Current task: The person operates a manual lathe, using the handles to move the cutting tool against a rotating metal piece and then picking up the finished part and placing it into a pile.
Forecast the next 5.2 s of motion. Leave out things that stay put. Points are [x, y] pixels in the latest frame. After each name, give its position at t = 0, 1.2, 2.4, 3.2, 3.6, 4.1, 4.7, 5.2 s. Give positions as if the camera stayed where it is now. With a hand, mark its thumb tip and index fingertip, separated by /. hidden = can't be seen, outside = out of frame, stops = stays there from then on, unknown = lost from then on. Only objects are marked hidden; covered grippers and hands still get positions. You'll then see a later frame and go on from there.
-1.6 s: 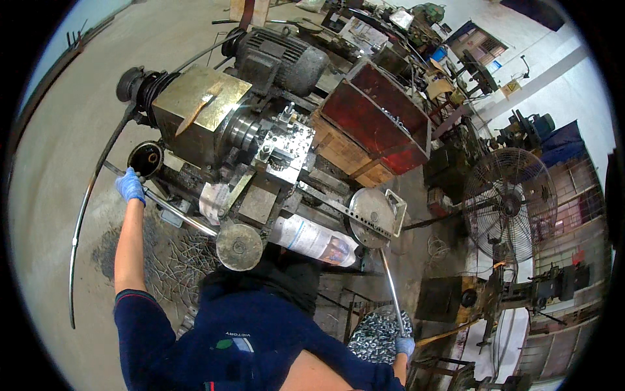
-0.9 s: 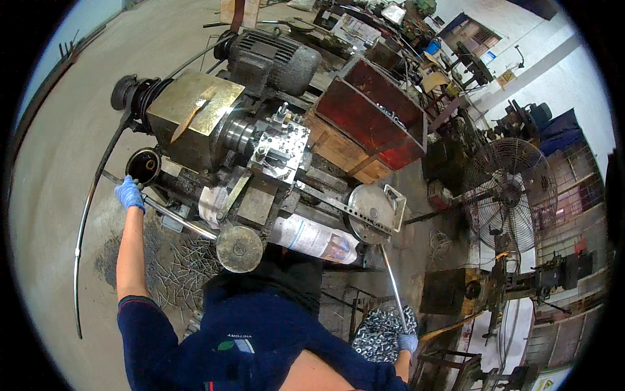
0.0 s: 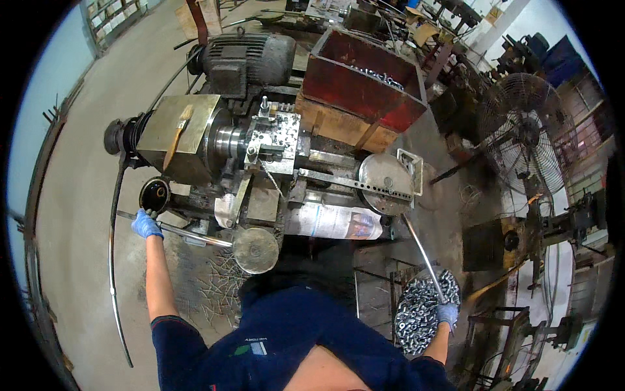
straight steel lever on disc: [425, 259] [421, 264] [418, 263] [441, 194] stops
left hand: [141, 207]/[144, 208] [141, 208]/[143, 208] [140, 208]/[142, 208] [146, 207]/[149, 210] [149, 205]/[154, 207] [187, 225]/[185, 227] [196, 236]/[192, 235] [93, 236]/[92, 233]
right hand: [441, 303]/[446, 308] [436, 310]/[443, 314] [429, 301]/[436, 302] [420, 196]/[437, 187] [278, 214]/[282, 197] [363, 288]/[372, 284] [375, 249]/[383, 247] [229, 162]/[244, 149]

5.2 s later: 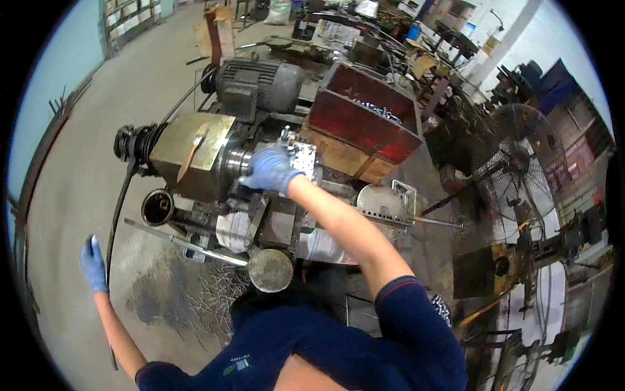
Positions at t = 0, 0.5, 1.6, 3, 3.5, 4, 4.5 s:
long curved lever: [109, 256] [131, 226] hidden [135, 196] [132, 271] [132, 271] [130, 229]
small metal fitting: hidden hidden hidden [419, 279] [328, 247] [297, 228] [258, 179]
left hand: [93, 239]/[91, 236] [139, 263]/[131, 270] [128, 227]/[124, 239] [134, 218]/[129, 221] [331, 243]/[318, 240] [297, 223]/[293, 233] [152, 222]/[150, 217]
right hand: [246, 184]/[260, 172] [239, 181]/[251, 171] [384, 259]/[386, 265] [411, 279]/[416, 277] [317, 273]/[319, 258] [295, 256]/[297, 244] [254, 185]/[275, 173]

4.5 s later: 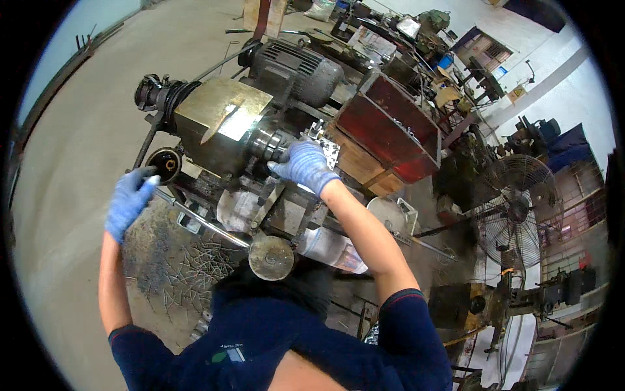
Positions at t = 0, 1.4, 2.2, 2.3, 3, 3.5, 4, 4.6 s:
wooden-handled brush: [222, 119] [222, 119] [222, 119] [222, 119] [269, 161] [249, 151] [227, 121] [227, 121]
steel lever with round hub: [198, 219] [198, 219] [198, 219] [183, 212] [207, 221] [207, 221] [207, 221] [190, 215]
straight steel lever on disc: [432, 248] [432, 248] [426, 251] [425, 259] [425, 282] [423, 285] [411, 294] [405, 299]
long curved lever: [132, 181] [104, 213] stops
shiny tool block and slide: [320, 156] [320, 156] [297, 162] [296, 160] [306, 159] stops
left hand: [157, 179]/[154, 174] [165, 205]/[162, 205] [137, 194]/[135, 195] [138, 181]/[136, 180] [275, 169]/[273, 159] [257, 156]/[257, 150] [166, 153]/[162, 145] [160, 183]/[160, 200]
right hand: [272, 167]/[294, 161] [319, 177]/[330, 175] [421, 252]/[428, 251] [421, 260]/[429, 259] [417, 277]/[423, 280] [416, 280]/[422, 284] [419, 330]/[423, 335] [412, 339]/[417, 344]

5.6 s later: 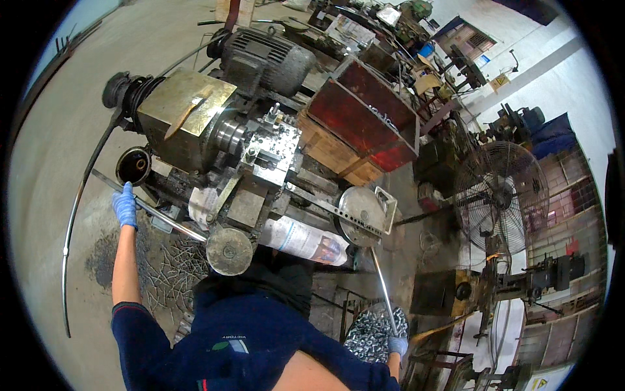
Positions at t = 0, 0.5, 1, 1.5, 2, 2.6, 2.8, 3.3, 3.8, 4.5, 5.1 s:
straight steel lever on disc: [385, 293] [383, 293] [383, 294] [383, 294] [382, 297] [382, 296] [381, 294] [408, 234] [413, 231] stops
long curved lever: [73, 215] [73, 215] [73, 215] [73, 215] [73, 215] [73, 215] [73, 215] [73, 215] [73, 215] [73, 215] [74, 200]
left hand: [128, 180]/[129, 196] [128, 181]/[130, 196] [128, 182]/[130, 195] [128, 181]/[130, 195] [128, 181]/[130, 194] [128, 181]/[129, 194] [126, 181]/[127, 194] [133, 184]/[135, 197] [153, 215]/[146, 210] [162, 229]/[158, 225] [80, 188]/[78, 183]
right hand: [389, 336]/[400, 341] [390, 337]/[396, 343] [389, 340]/[395, 344] [386, 341]/[393, 346] [384, 344]/[392, 347] [379, 324]/[387, 328] [376, 300]/[383, 303] [401, 233]/[414, 230] [357, 235]/[362, 231] [242, 214]/[249, 207] [240, 157]/[250, 145]

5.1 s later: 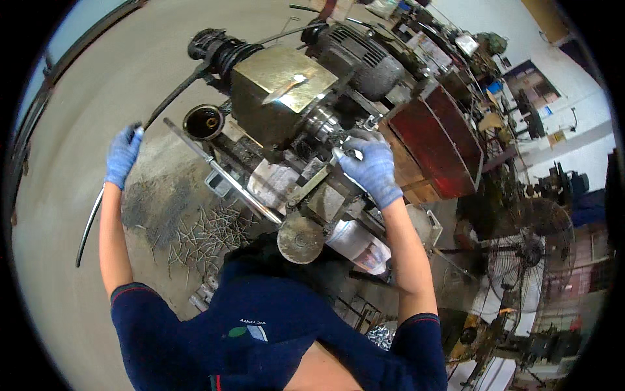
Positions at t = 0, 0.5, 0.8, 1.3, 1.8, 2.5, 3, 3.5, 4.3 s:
wooden-handled brush: [287, 87] [287, 87] [287, 87] [287, 87] [311, 131] [317, 152] [293, 85] hidden hidden
long curved lever: [132, 142] [153, 166] [152, 173] [153, 163] stops
left hand: [140, 130]/[138, 124] [158, 174]/[147, 183] [165, 170]/[151, 174] [199, 125]/[187, 112] [311, 137]/[311, 124] [310, 157]/[319, 149] [281, 104]/[284, 87] [250, 165]/[242, 164] [247, 161]/[243, 160]
right hand: [337, 153]/[347, 143] [314, 140]/[328, 137] [324, 142]/[341, 139] [457, 150]/[469, 146] [382, 250]/[387, 247] [379, 264]/[382, 260] [399, 286]/[401, 287] [401, 338]/[399, 343] [395, 322]/[394, 330]

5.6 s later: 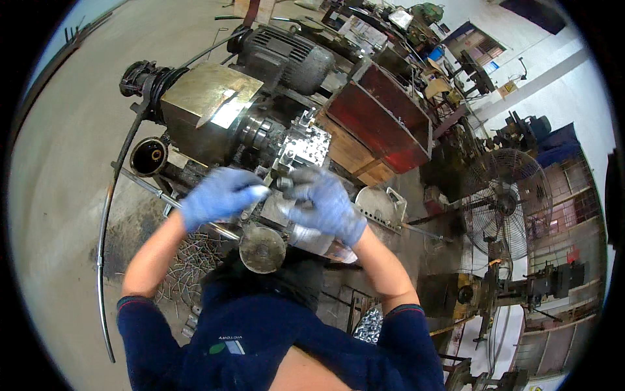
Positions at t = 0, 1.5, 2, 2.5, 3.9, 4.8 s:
straight steel lever on disc: [426, 233] [426, 233] [426, 233] [431, 233] [393, 290] [391, 290]
long curved lever: [105, 217] [77, 171] [101, 182] stops
shiny tool block and slide: [305, 149] [305, 149] [305, 149] [291, 152] stops
small metal fitting: [283, 184] [263, 138] [273, 140] stops
left hand: [265, 193]/[259, 187] [61, 209]/[61, 203] [177, 202]/[170, 200] [156, 202]/[152, 196] [131, 167]/[135, 172] [136, 168]/[138, 171]
right hand: [285, 208]/[288, 195] [245, 152]/[268, 148] [321, 169]/[329, 168] [406, 236]/[414, 231] [399, 329]/[405, 334] [397, 331]/[404, 334]

